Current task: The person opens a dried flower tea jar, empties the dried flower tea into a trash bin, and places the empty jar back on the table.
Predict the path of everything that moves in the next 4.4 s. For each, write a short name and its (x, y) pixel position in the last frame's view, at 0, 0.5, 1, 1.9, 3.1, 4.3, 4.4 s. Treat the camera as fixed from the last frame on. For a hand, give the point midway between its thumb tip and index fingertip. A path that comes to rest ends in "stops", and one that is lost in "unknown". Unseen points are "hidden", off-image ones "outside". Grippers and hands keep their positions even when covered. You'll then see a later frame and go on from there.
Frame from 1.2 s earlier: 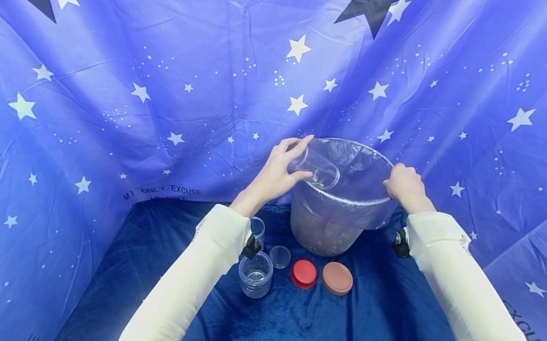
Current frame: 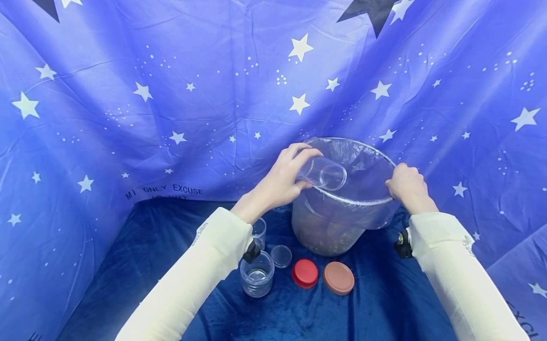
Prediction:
clear plastic tea jar: (319, 171) (317, 172) (312, 172) (291, 182) (268, 182) (234, 194) (232, 196)
left hand: (323, 169) (312, 172) (306, 175) (302, 170) (274, 171) (239, 184) (237, 187)

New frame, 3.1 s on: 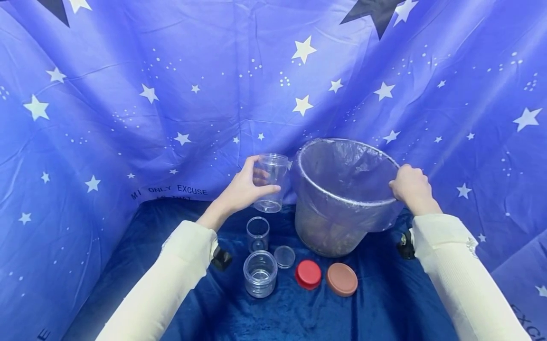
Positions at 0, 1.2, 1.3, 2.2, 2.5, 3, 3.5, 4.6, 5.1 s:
clear plastic tea jar: (271, 183) (237, 194) (236, 197) (227, 219) (226, 229) (223, 231) (223, 236) (227, 241) (221, 243)
left hand: (277, 172) (243, 184) (241, 187) (233, 211) (231, 221) (227, 224) (227, 230) (234, 242) (228, 245)

